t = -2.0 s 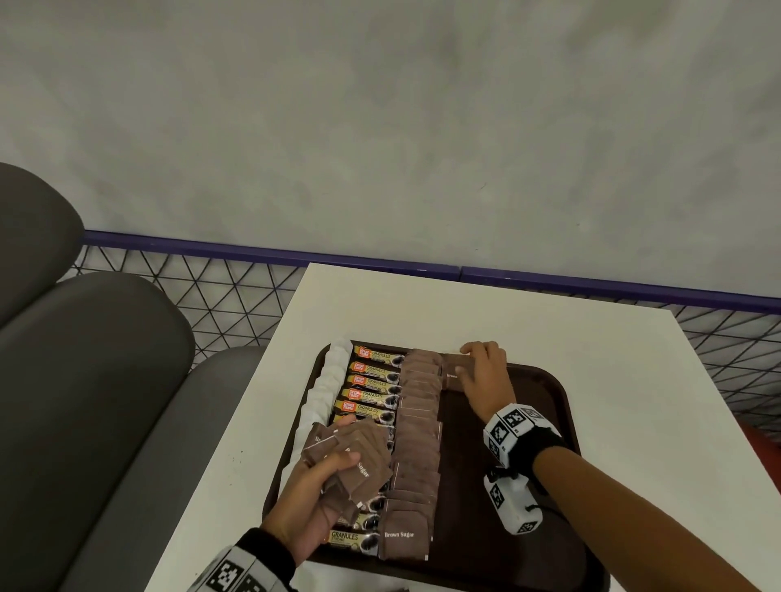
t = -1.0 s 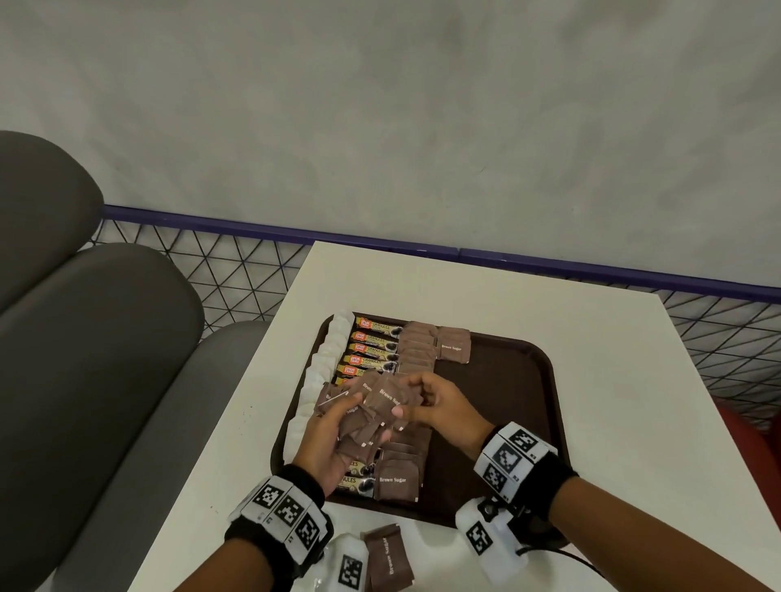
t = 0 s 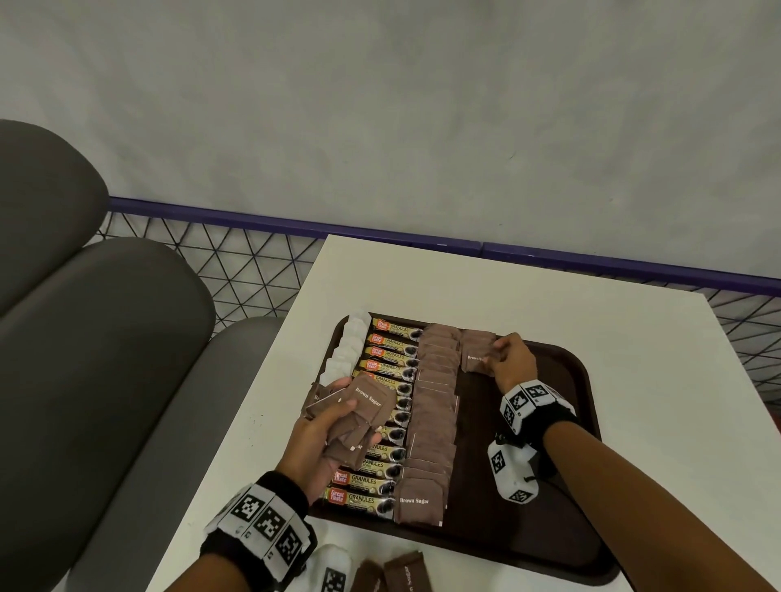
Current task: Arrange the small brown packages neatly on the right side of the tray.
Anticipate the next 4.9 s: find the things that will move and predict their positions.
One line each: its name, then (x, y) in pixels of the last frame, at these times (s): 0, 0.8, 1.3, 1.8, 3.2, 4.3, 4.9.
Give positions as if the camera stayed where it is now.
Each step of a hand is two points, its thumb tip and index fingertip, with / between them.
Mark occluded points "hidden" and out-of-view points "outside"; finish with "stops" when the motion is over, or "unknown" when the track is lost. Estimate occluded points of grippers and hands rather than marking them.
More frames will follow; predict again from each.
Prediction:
bunch of brown sugar packets: (353, 416) (371, 431) (355, 433) (353, 424) (380, 450) (357, 430) (377, 441)
brown sugar packet: (370, 398) (408, 413) (491, 364) (478, 366) (484, 369) hidden hidden
brown sugar packet: hidden hidden hidden hidden (441, 394) (478, 375) (487, 379)
brown sugar packet: hidden hidden hidden hidden hidden (376, 409) (399, 423)
left hand: (357, 404)/(360, 381) (392, 419)/(383, 388) (362, 426)/(367, 392) (363, 412)/(371, 393) (391, 442)/(396, 402) (373, 423)/(370, 388) (394, 434)/(389, 396)
right hand: (492, 359)/(497, 351) (409, 425)/(416, 420) (497, 374)/(503, 371) (479, 374)/(488, 377) (448, 394)/(453, 391) (486, 376)/(500, 377) (437, 384)/(438, 389)

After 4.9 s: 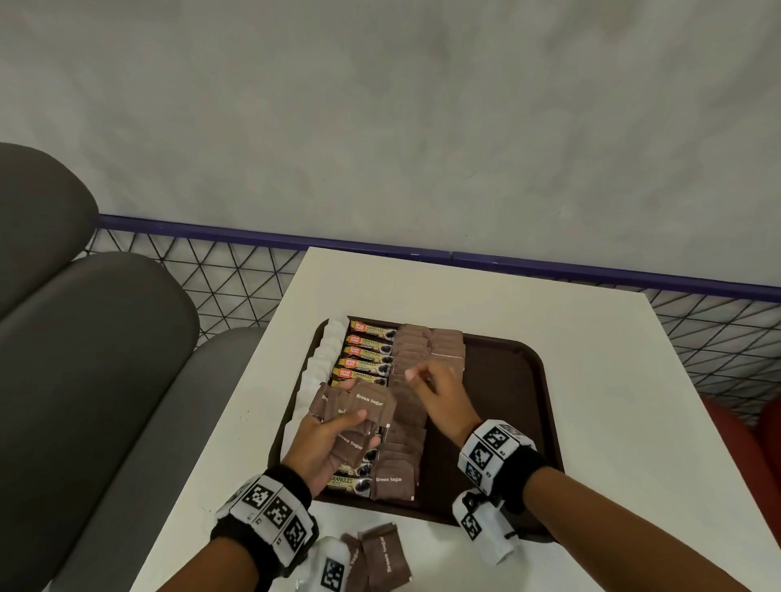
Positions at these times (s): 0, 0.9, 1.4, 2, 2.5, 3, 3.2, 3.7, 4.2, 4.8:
bunch of brown sugar packets: (353, 422) (350, 421) (342, 418) (346, 419) (349, 429) (343, 424) (339, 418) (339, 408) (342, 406) (349, 418)
brown sugar packet: (371, 403) (452, 368) (445, 372) (443, 372) (446, 376) hidden hidden hidden hidden hidden
brown sugar packet: hidden (364, 400) (356, 393) (366, 398) (371, 407) (445, 385) (446, 388) (443, 381) (443, 379) (449, 383)
brown sugar packet: hidden hidden hidden hidden hidden hidden hidden hidden (357, 399) (385, 401)
left hand: (368, 415)/(363, 382) (366, 409)/(368, 387) (355, 405)/(360, 387) (364, 413)/(361, 381) (368, 420)/(363, 392) (354, 433)/(354, 387) (348, 413)/(348, 384) (349, 418)/(350, 374) (360, 412)/(351, 378) (367, 427)/(364, 388)
right hand: (406, 372)/(407, 377) (457, 375)/(461, 370) (448, 377)/(456, 375) (448, 369)/(467, 360) (380, 409)/(391, 409) (457, 384)/(458, 380) (460, 389)/(461, 384) (453, 381)/(456, 376) (442, 368)/(452, 356) (392, 396)/(403, 391)

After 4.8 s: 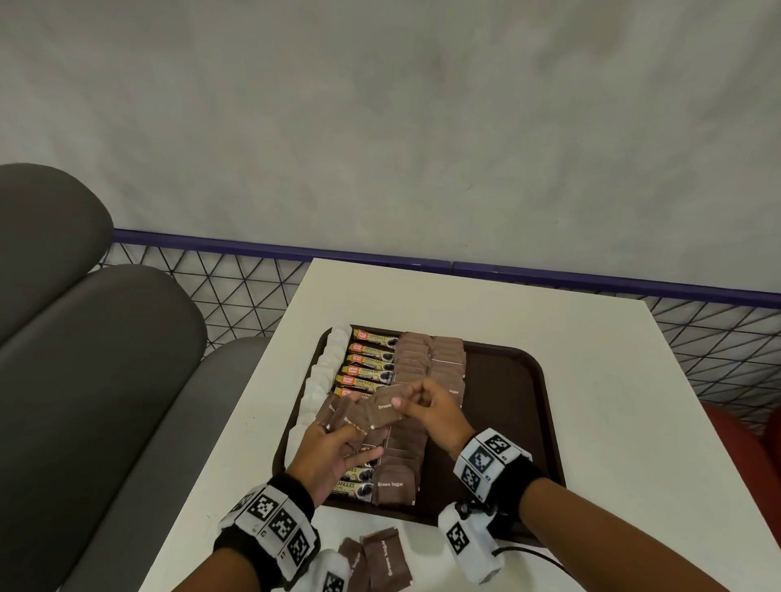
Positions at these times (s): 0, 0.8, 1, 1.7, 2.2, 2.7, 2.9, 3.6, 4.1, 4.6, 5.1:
bunch of brown sugar packets: (350, 422) (345, 417) (346, 415) (350, 419) (352, 422) (341, 419) (340, 418) (344, 420) (341, 427) (334, 429) hidden
brown sugar packet: (386, 405) (445, 395) (444, 394) (450, 395) (450, 395) hidden hidden hidden hidden hidden hidden
brown sugar packet: hidden (349, 412) (352, 411) (374, 412) (387, 409) (448, 405) (445, 407) (444, 405) (448, 408) hidden hidden
brown sugar packet: hidden hidden hidden hidden hidden (355, 416) (354, 415) (365, 411) (378, 413) (452, 413) (445, 411)
left hand: (368, 431)/(365, 393) (359, 421)/(361, 399) (355, 422)/(361, 398) (370, 425)/(368, 394) (371, 420)/(372, 396) (353, 417)/(356, 403) (352, 416)/(351, 403) (356, 420)/(356, 405) (354, 409)/(368, 405) (348, 418)/(350, 413) (355, 419)/(354, 415)
right hand: (392, 401)/(403, 396) (456, 400)/(457, 394) (454, 397)/(458, 393) (407, 393)/(414, 391) (391, 412)/(397, 409) (457, 404)/(460, 401) (448, 412)/(456, 407) (443, 392)/(459, 380) (381, 428)/(391, 424) (460, 417)/(464, 412) (452, 414)/(459, 409)

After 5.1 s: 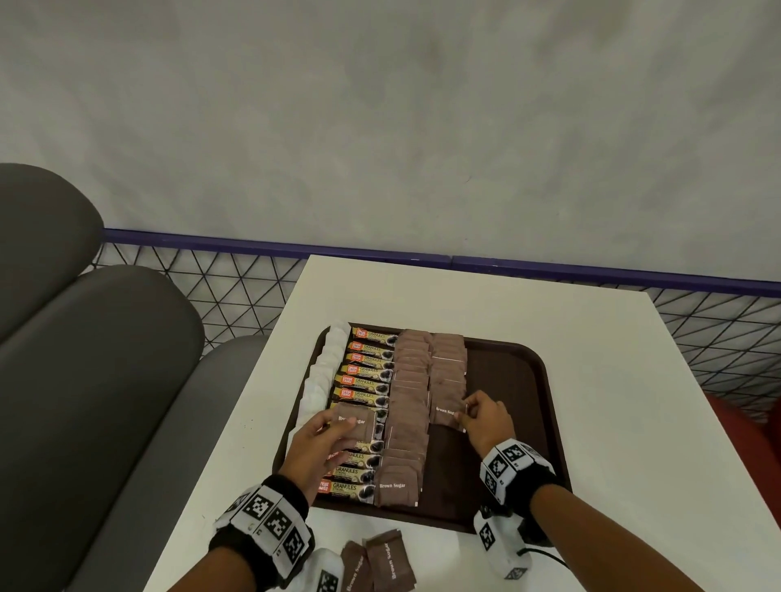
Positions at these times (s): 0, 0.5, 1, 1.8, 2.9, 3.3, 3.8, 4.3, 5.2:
brown sugar packet: (355, 422) (366, 418) (368, 425) (460, 412) (446, 425) stops
left hand: (356, 421)/(354, 417) (361, 418)/(362, 411) (363, 423)/(364, 415) (351, 428)/(352, 421) (352, 493)/(348, 476) outside/(339, 538) outside/(362, 548) outside/(352, 583) outside/(348, 587)
right hand: (454, 412)/(461, 408) (447, 393)/(455, 381) (380, 420)/(386, 418) (464, 416)/(469, 415) (458, 421)/(472, 418) (406, 562)/(411, 503) outside/(375, 536) (397, 559)/(392, 526) outside/(379, 550)

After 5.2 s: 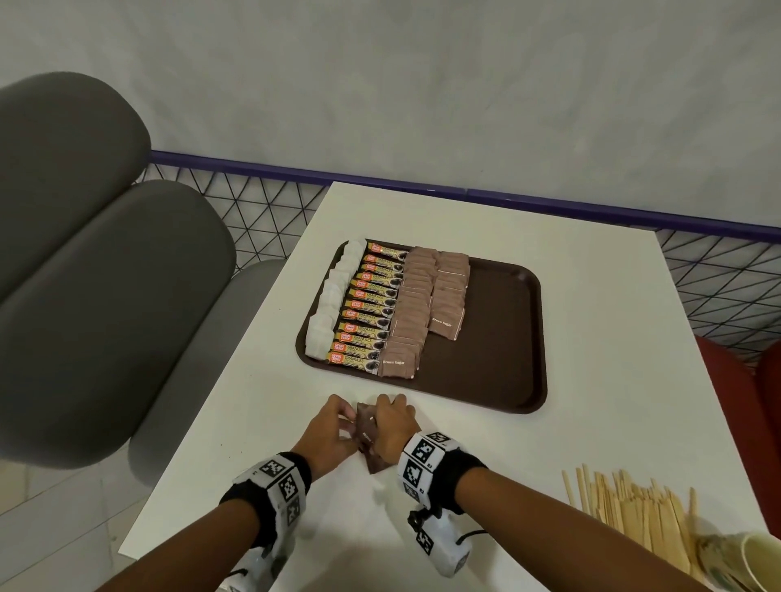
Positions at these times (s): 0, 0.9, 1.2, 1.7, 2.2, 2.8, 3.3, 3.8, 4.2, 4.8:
bunch of brown sugar packets: (370, 435) (389, 354) (382, 350) (378, 344) (361, 355) (346, 360) (351, 360) (358, 360) (349, 365) (352, 367)
brown sugar packet: hidden hidden hidden (394, 337) (440, 321) (442, 333) (443, 331) (445, 329) hidden hidden
brown sugar packet: hidden hidden hidden hidden hidden (356, 355) (369, 351) (382, 350) (453, 337) (445, 338)
left hand: (356, 440)/(353, 420) (375, 314)/(410, 334) (386, 313)/(409, 325) (390, 335)/(396, 330) (374, 339)/(381, 328) (354, 346)/(358, 336) (361, 356)/(363, 336) (375, 354)/(376, 336) (357, 350)/(364, 342) (360, 355)/(365, 343)
right hand: (371, 444)/(379, 406) (378, 352)/(388, 329) (367, 341)/(383, 321) (385, 351)/(394, 324) (451, 325)/(455, 322) (451, 340)/(456, 337) (449, 329)/(465, 323) (387, 356)/(388, 337) (457, 340)/(464, 338) (449, 340)/(462, 335)

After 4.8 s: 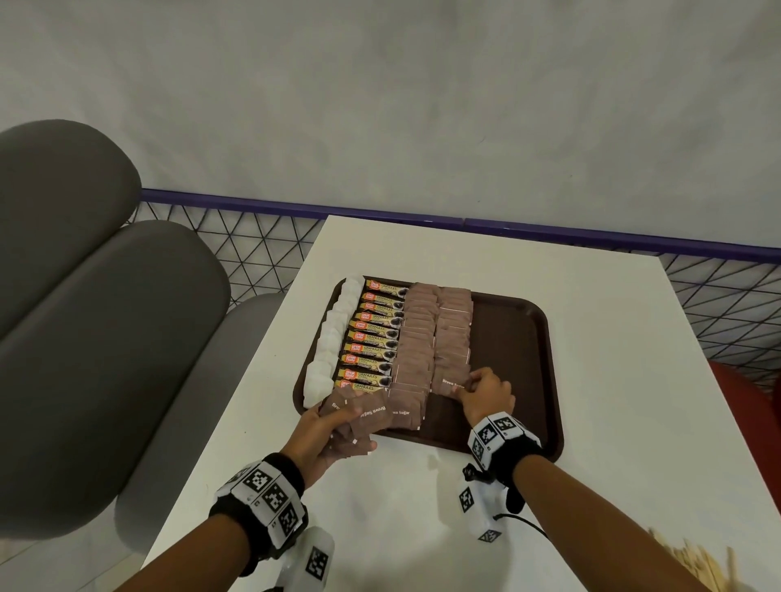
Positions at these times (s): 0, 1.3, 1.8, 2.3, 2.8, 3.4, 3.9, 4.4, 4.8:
bunch of brown sugar packets: (354, 420) (339, 426) (346, 421) (358, 419) (347, 422) (340, 420) (348, 419) (354, 426) (343, 429)
brown sugar packet: (371, 411) (461, 377) (448, 391) hidden hidden hidden hidden hidden hidden
brown sugar packet: hidden hidden hidden (369, 410) (402, 375) (448, 406) (446, 402) hidden hidden
brown sugar packet: hidden hidden hidden hidden hidden (344, 404) (355, 401) (376, 406) (449, 396)
left hand: (362, 411)/(367, 397) (352, 420)/(359, 405) (357, 416)/(357, 401) (368, 414)/(368, 400) (360, 410)/(367, 396) (355, 411)/(355, 397) (355, 412)/(361, 396) (375, 414)/(375, 404) (354, 426)/(361, 404)
right hand: (455, 385)/(468, 379) (461, 388)/(462, 369) (447, 392)/(434, 374) (410, 383)/(416, 372) (415, 379)/(421, 374) (461, 402)/(460, 397) (453, 392)/(460, 379) (387, 407)/(391, 395) (457, 398)/(460, 387)

